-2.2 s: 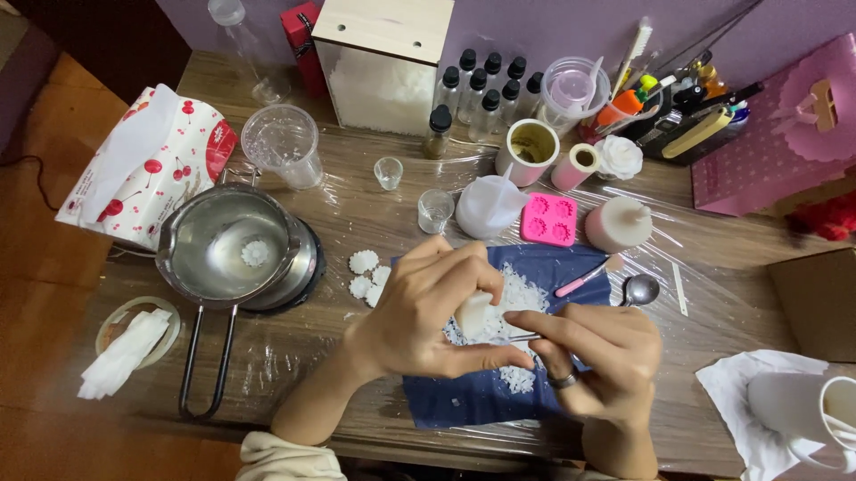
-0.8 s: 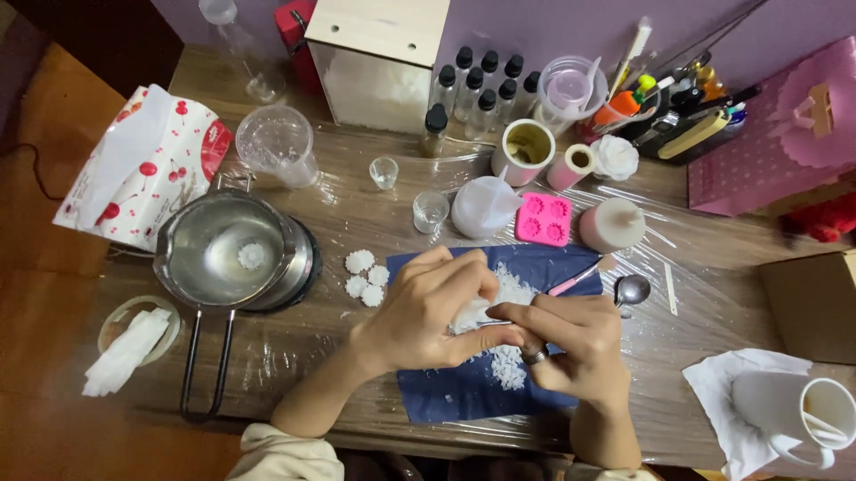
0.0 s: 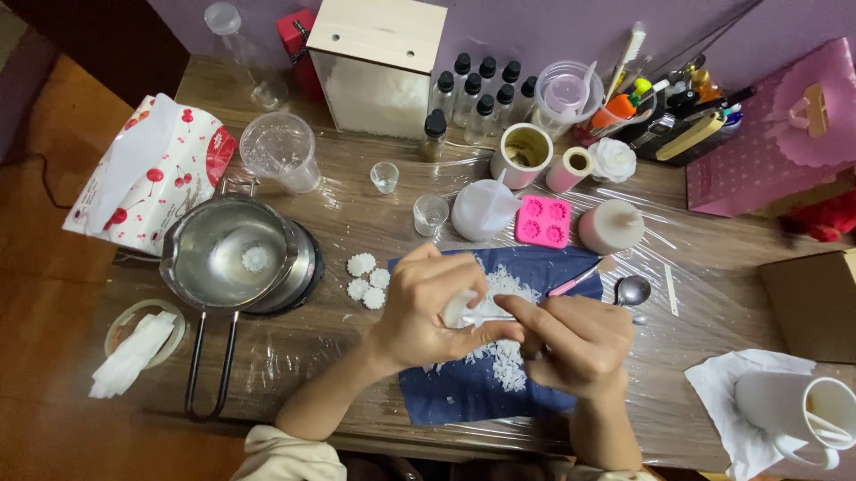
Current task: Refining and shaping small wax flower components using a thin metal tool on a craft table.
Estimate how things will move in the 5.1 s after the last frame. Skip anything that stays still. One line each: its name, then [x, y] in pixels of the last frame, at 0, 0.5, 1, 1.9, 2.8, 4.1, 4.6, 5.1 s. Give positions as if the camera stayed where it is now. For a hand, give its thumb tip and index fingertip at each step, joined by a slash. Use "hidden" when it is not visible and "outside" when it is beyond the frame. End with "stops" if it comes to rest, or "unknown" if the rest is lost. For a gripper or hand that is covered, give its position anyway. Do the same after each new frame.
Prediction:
small white wax piece: [457, 311] [462, 331] [458, 333] [466, 319] [461, 316] [466, 323] [463, 322] [472, 326]
left hand: [518, 342]/[474, 310] [519, 336]/[484, 321] [523, 332]/[476, 320] [517, 329]/[480, 304] [513, 327]/[473, 291] [508, 336]/[470, 303] [509, 339]/[477, 307] [514, 343]/[477, 311]
right hand: [531, 315]/[502, 300] [538, 314]/[506, 312] [531, 309]/[505, 296] [539, 313]/[508, 303] [523, 316]/[498, 310] [525, 322]/[501, 318] [531, 321]/[506, 316] [541, 341]/[502, 321]

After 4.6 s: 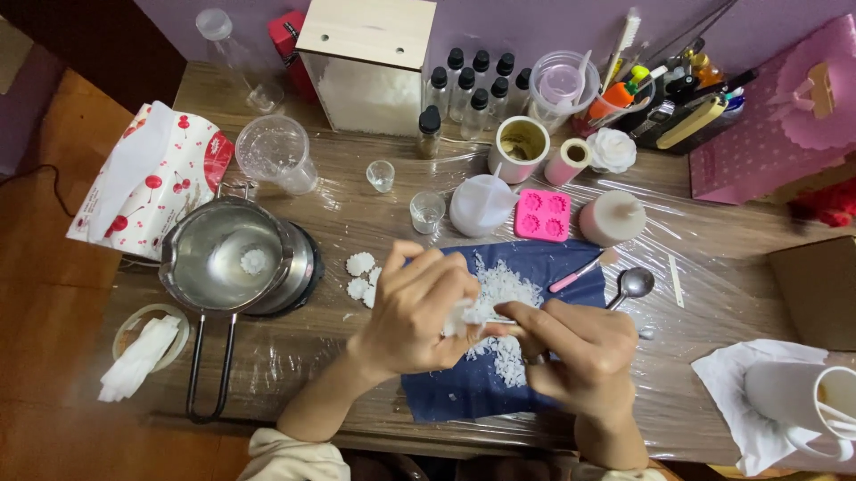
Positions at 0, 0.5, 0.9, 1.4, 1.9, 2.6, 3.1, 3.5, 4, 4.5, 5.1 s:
small white wax piece: [457, 318] [466, 321] [460, 329] [453, 313] [462, 325] [426, 316] [450, 320] [461, 308] [466, 289] [458, 308] [453, 330]
thin metal sculpting tool: [506, 322] [501, 326] [503, 317] [494, 330] [498, 325] [505, 303] [520, 317] [542, 316] [521, 313] [505, 326] [498, 341]
left hand: [503, 334]/[471, 302] [508, 338]/[472, 306] [501, 327]/[472, 309] [502, 347]/[459, 300] [491, 340]/[467, 306] [487, 292]/[471, 297] [507, 334]/[509, 301] [513, 330]/[510, 279] [480, 308]/[494, 282] [502, 351]/[479, 302] [502, 357]/[481, 318]
right hand: [526, 315]/[502, 311] [539, 335]/[498, 316] [515, 313]/[504, 305] [513, 330]/[492, 322] [498, 324]/[504, 322] [536, 304]/[516, 287] [544, 314]/[529, 299] [562, 321]/[548, 291] [539, 321]/[531, 301] [523, 325]/[509, 312] [514, 344]/[499, 314]

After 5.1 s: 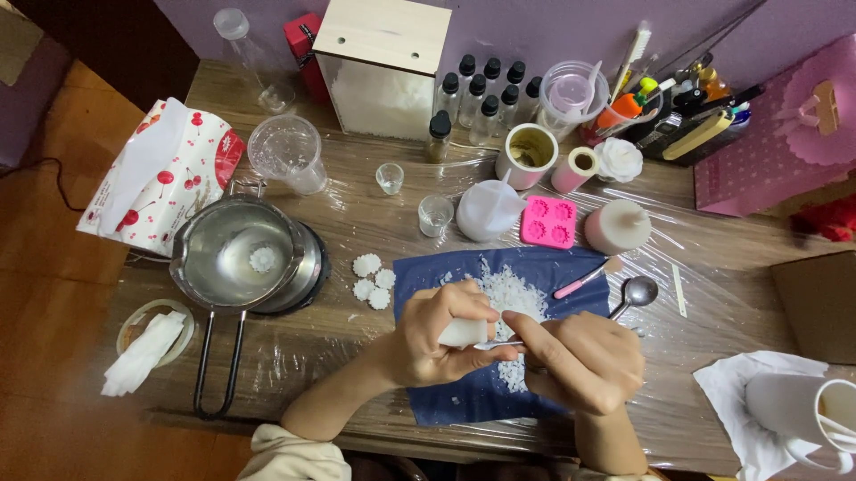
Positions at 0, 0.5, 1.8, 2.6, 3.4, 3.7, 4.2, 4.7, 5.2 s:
small white wax piece: [463, 331] [463, 343] [461, 289] [472, 319] [474, 309] [486, 327] [478, 314] [477, 319] [475, 335]
thin metal sculpting tool: [508, 343] [507, 339] [535, 321] [521, 335] [515, 330] [515, 339] [513, 340] [511, 339] [512, 347]
left hand: [511, 359]/[491, 320] [511, 348]/[489, 331] [504, 318]/[497, 279] [512, 355]/[507, 312] [520, 349]/[503, 303] [528, 350]/[502, 325] [523, 364]/[497, 313] [518, 359]/[495, 315] [523, 364]/[492, 325]
right hand: [524, 346]/[509, 316] [524, 332]/[507, 311] [553, 325]/[543, 296] [551, 324]/[522, 309] [548, 321]/[521, 306] [539, 332]/[517, 314] [528, 339]/[515, 316] [535, 335]/[514, 313] [532, 350]/[518, 321]

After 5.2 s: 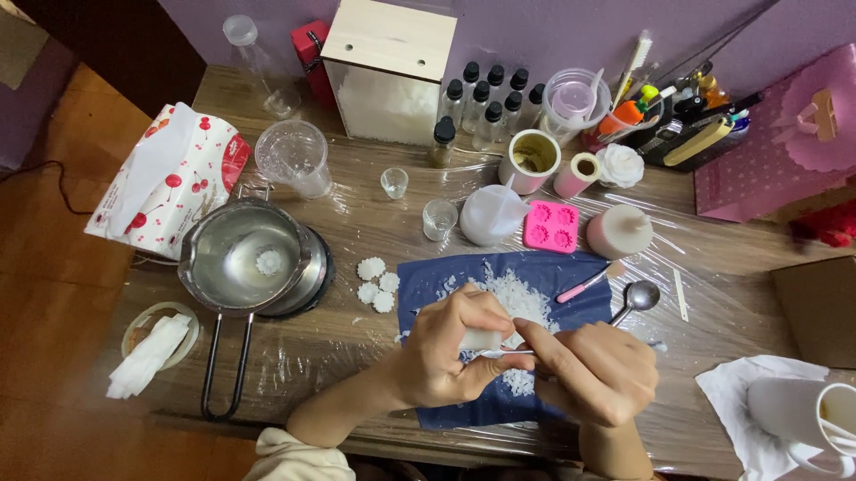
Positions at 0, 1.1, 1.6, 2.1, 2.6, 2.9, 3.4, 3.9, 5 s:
small white wax piece: [480, 339] [474, 344] [469, 331] [475, 289] [472, 263] [477, 265] [493, 282] [489, 276] [501, 297]
thin metal sculpting tool: [516, 351] [516, 341] [508, 326] [545, 293] [555, 299] [549, 291] [543, 288] [563, 290] [537, 319]
left hand: [527, 368]/[497, 329] [527, 350]/[493, 334] [521, 327]/[490, 321] [501, 323]/[505, 270] [470, 270]/[499, 248] [466, 261]/[487, 252] [497, 306]/[525, 267] [489, 292]/[517, 250] [499, 307]/[540, 296]
right hand: [536, 354]/[522, 326] [538, 343]/[515, 316] [535, 323]/[517, 301] [556, 298]/[549, 283] [623, 321]/[566, 298] [623, 326]/[558, 296] [606, 343]/[537, 287] [572, 306]/[578, 271] [553, 321]/[548, 297]

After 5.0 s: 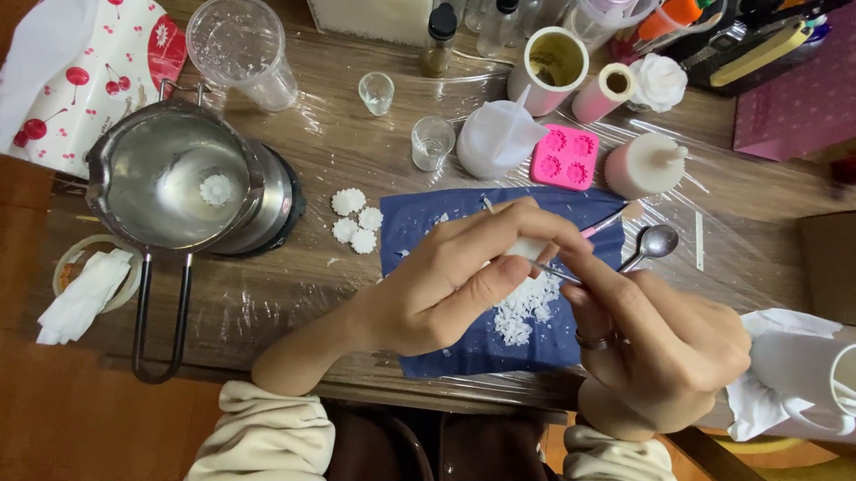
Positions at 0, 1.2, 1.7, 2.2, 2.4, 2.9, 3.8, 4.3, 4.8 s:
small white wax piece: [526, 250] [508, 246] [506, 280] [500, 288] [496, 289] [486, 269] [455, 242] [517, 239] [515, 274]
thin metal sculpting tool: [562, 275] [547, 285] [546, 306] [547, 304] [546, 300] [546, 272] [579, 265] [551, 284] [544, 295]
left hand: [525, 265]/[580, 249] [546, 310]/[541, 207] [556, 333]/[524, 256] [554, 322]/[526, 263] [554, 320]/[525, 269] [548, 278]/[514, 255] [531, 233]/[515, 233] [551, 318]/[553, 222] [559, 329]/[542, 255]
right hand: [585, 280]/[577, 247] [578, 296]/[561, 251] [590, 289]/[553, 266] [582, 326]/[553, 264] [584, 318]/[561, 264] [587, 277]/[561, 237] [614, 303]/[604, 233] [575, 292]/[558, 266] [580, 285]/[552, 267]

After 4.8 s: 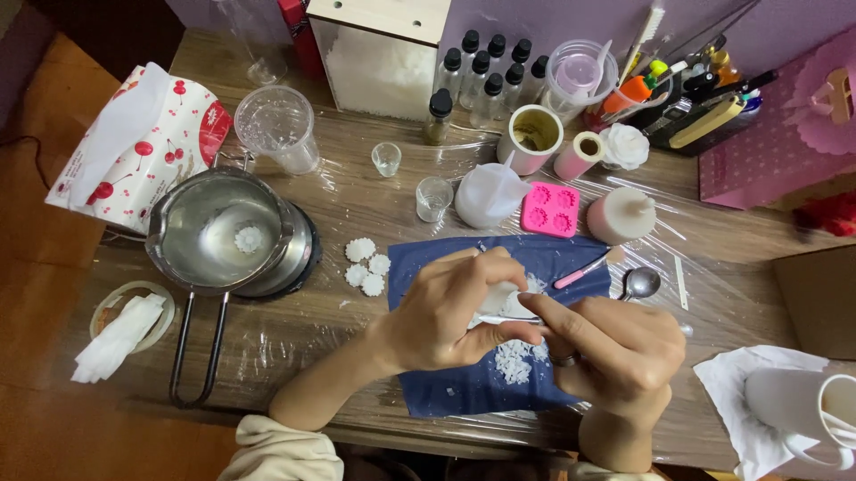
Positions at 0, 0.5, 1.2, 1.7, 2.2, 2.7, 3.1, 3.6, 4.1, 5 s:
small white wax piece: [498, 299] [494, 305] [491, 294] [498, 294] [487, 312] [475, 269] [495, 304] [473, 274] [488, 299] [484, 289]
thin metal sculpting tool: [524, 319] [526, 312] [523, 312] [526, 314] [524, 312] [521, 298] [524, 309] [533, 297] [521, 305] [514, 306]
left hand: [536, 344]/[519, 284] [539, 329]/[515, 298] [527, 333]/[531, 268] [532, 332]/[532, 265] [525, 316]/[522, 302] [525, 306]/[506, 250] [522, 318]/[520, 293] [532, 290]/[508, 267] [524, 302]/[523, 293] [521, 312]/[516, 276]
right hand: [553, 309]/[529, 295] [567, 299]/[532, 292] [552, 298]/[527, 292] [560, 298]/[527, 290] [573, 296]/[530, 291] [549, 294]/[525, 276] [573, 303]/[532, 287] [553, 287]/[531, 286] [550, 296]/[532, 305] [557, 298]/[524, 285]

